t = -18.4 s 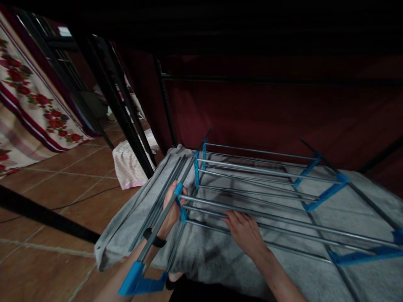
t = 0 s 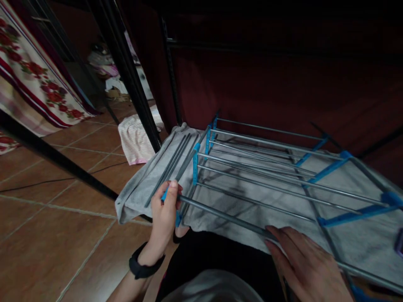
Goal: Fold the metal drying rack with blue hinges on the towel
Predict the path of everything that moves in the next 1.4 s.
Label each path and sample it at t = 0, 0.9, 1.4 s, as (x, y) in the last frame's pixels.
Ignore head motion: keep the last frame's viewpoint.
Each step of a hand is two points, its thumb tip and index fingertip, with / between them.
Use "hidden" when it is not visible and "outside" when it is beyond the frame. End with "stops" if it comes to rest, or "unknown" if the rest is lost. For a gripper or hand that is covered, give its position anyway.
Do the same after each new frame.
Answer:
left hand: (175, 182)/(181, 192) (168, 169)/(180, 186) (165, 170)/(181, 184)
right hand: (282, 252)/(267, 236) (217, 210)/(203, 195) (219, 208)/(206, 195)

